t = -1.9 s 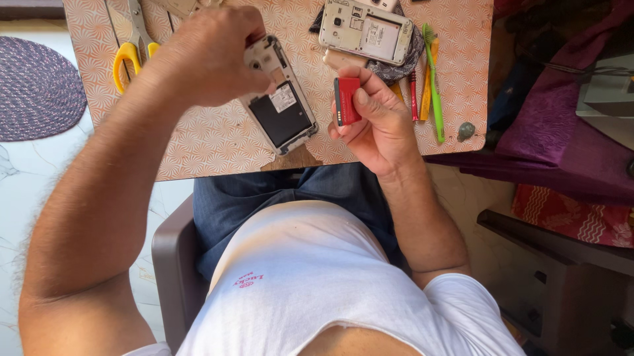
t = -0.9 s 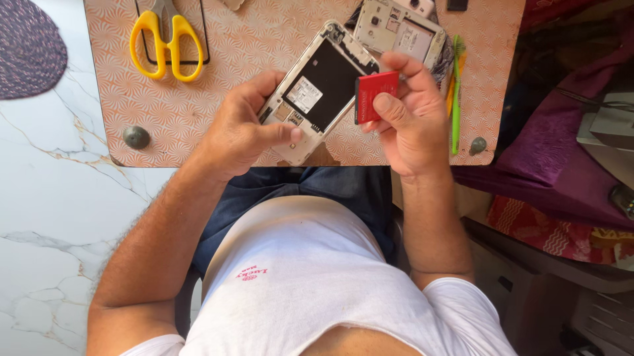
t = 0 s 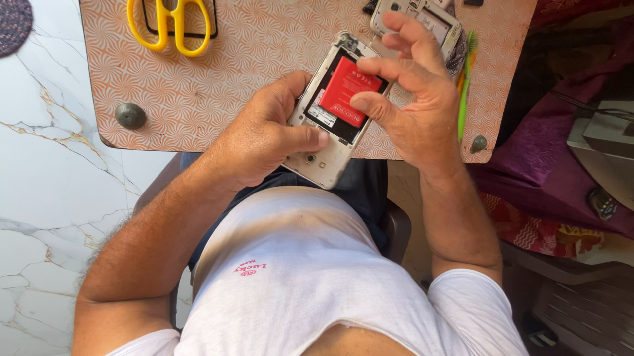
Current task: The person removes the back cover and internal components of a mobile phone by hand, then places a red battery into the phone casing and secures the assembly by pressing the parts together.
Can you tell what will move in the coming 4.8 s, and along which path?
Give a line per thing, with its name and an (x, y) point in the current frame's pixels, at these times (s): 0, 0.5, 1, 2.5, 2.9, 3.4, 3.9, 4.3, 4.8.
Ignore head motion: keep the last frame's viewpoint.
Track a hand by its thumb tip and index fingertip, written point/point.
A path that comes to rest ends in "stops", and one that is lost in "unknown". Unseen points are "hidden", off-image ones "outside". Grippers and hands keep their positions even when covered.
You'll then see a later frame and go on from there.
smartphone with black battery bay: (335, 111) (342, 124) (355, 125) stops
red phone battery: (350, 92) (354, 110) (365, 120) (373, 115) (374, 120) (372, 125) stops
left hand: (326, 140)/(334, 100) (336, 158)/(347, 100) (342, 164)/(358, 102) (351, 115)/(363, 108) (355, 124)/(365, 108) (352, 128)/(362, 114) stops
right hand: (351, 105)/(361, 70) (360, 122)/(370, 90) (373, 136)/(383, 96) (379, 125)/(388, 92) (381, 130)/(388, 99) (375, 138)/(387, 106) (376, 140)/(389, 104) (372, 144)/(386, 113) (374, 144)/(388, 113)

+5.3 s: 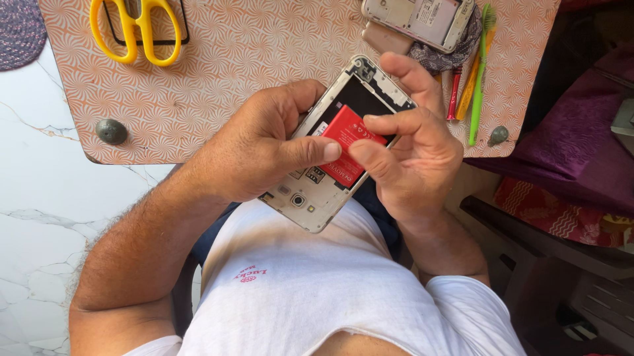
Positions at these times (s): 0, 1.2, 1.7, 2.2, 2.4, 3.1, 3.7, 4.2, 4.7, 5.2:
smartphone with black battery bay: (336, 144) (343, 83) (338, 86) (331, 75) (327, 81) (324, 64) (329, 63) (325, 62) stops
red phone battery: (349, 146) (360, 94) hidden hidden hidden hidden hidden hidden hidden hidden
left hand: (341, 151)/(348, 125) (362, 144)/(386, 43) (332, 121)/(360, 49) (337, 81)/(359, 37) (327, 59)/(355, 48) (330, 37)/(353, 23) (331, 29)/(357, 31) (329, 25)/(355, 34) (322, 22)/(349, 33) (321, 20)/(347, 30)
right hand: (356, 152)/(368, 134) (416, 36)/(404, 17) (393, 74)/(385, 10) (370, 46)/(374, 3) (368, 55)/(375, 18) (311, 117)/(328, 80) (277, 106)/(301, 69) (281, 106)/(296, 67) (274, 108)/(292, 67) (272, 112)/(291, 68)

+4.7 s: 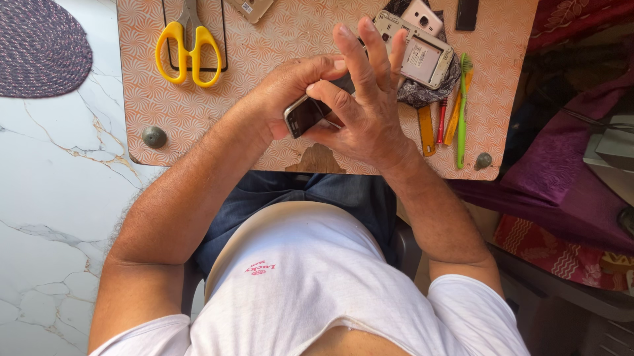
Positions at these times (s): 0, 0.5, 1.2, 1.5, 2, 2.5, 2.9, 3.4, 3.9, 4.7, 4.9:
left hand: (335, 61)/(354, 72) (334, 60)/(352, 70) (334, 61)/(353, 72) (335, 62)/(352, 74) (332, 61)/(350, 73) (333, 62)/(350, 74) (333, 62)/(349, 73) (331, 54)/(351, 72) (331, 58)/(360, 73) (351, 129)/(365, 81) (343, 127)/(368, 76)
right hand: (295, 126)/(311, 93) (293, 128)/(311, 93) (293, 127)/(313, 93) (293, 129)/(314, 93) (294, 130)/(314, 93) (293, 131)/(313, 93) (292, 130)/(314, 93) (293, 130)/(309, 87) (372, 81)/(389, 31) (379, 103)/(408, 64) (351, 102)/(383, 84)

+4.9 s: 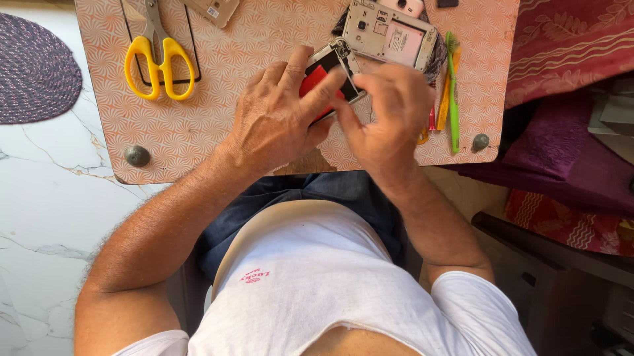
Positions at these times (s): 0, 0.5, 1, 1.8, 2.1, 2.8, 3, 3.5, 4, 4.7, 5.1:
smartphone with black battery bay: (305, 99) (308, 91) (292, 91) (292, 91) (292, 91) (307, 104) (304, 98) (303, 119) (306, 126) (309, 130) (312, 132)
red phone battery: (317, 91) (333, 86) (350, 101) (359, 82) (332, 85) (322, 82) (318, 81) (317, 107) (319, 117) (321, 122) (323, 126)
left hand: (325, 124)/(341, 68) (315, 116)/(308, 32) (352, 126)/(345, 76) (296, 126)/(260, 54) (286, 133)/(261, 72) (298, 117)/(298, 75) (297, 121)/(295, 83) (302, 114)/(310, 96) (299, 126)/(311, 100) (301, 130)/(317, 105) (304, 131)/(319, 107)
right hand: (328, 97)/(357, 75) (324, 91)/(342, 70) (362, 89)/(337, 78) (355, 84)/(370, 45) (337, 82)/(340, 58) (323, 85)/(338, 55) (322, 91)/(333, 57) (324, 121)/(325, 85) (326, 131)/(331, 99) (330, 136)/(334, 105) (334, 139)/(336, 109)

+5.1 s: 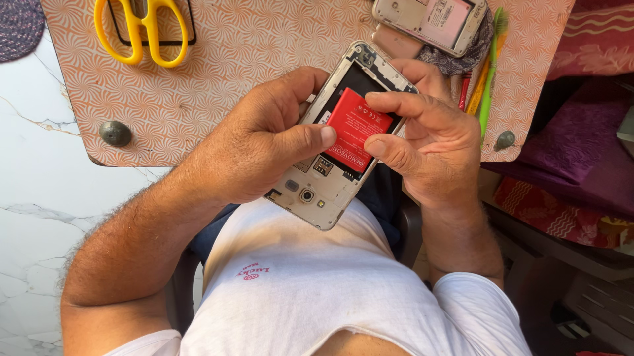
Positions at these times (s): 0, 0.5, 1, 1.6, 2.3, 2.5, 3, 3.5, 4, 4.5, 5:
smartphone with black battery bay: (341, 136) (337, 132) (340, 133) (342, 132) (338, 129) (338, 130) (340, 127) stops
left hand: (332, 135)/(351, 100) (338, 124)/(350, 97) (338, 132)/(351, 101) (340, 134)/(354, 97) (340, 125)/(353, 94) (339, 128)/(352, 95) (338, 128)/(348, 96) (336, 128)/(349, 91) (337, 130)/(349, 92) (336, 129)/(351, 93) (338, 120)/(349, 92)
right hand: (370, 149)/(374, 109) (373, 131)/(372, 98) (374, 140)/(378, 104) (372, 144)/(376, 106) (371, 136)/(374, 95) (370, 139)/(374, 102) (369, 138)/(373, 100) (369, 140)/(374, 103) stops

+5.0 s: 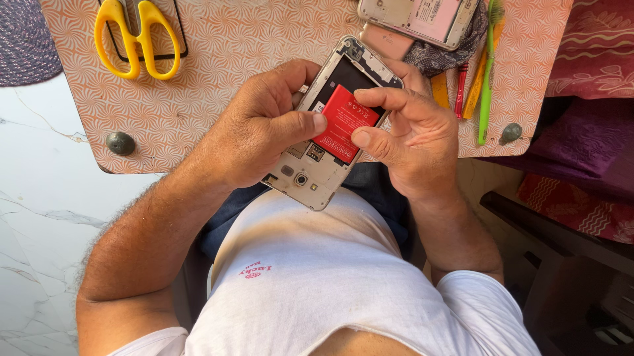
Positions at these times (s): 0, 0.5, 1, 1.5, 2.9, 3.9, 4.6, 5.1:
smartphone with black battery bay: (330, 124) (333, 122) (335, 121) (334, 123) (332, 101) (322, 115) (337, 124) (333, 100)
red phone battery: (345, 124) (345, 125) (347, 126) (345, 127) (338, 109) (342, 100) (364, 112) (360, 84)
left hand: (326, 121)/(338, 92) (332, 117)/(341, 89) (332, 118)/(338, 91) (332, 120)/(339, 93) (324, 105)/(328, 62) (319, 93)/(331, 78) (317, 107)/(357, 77) (338, 91)/(357, 47)
right hand: (354, 139)/(362, 105) (358, 137)/(363, 109) (359, 137)/(365, 109) (357, 139)/(362, 111) (290, 180)/(367, 90) (350, 117)/(358, 85) (381, 132)/(397, 85) (373, 101)/(389, 58)

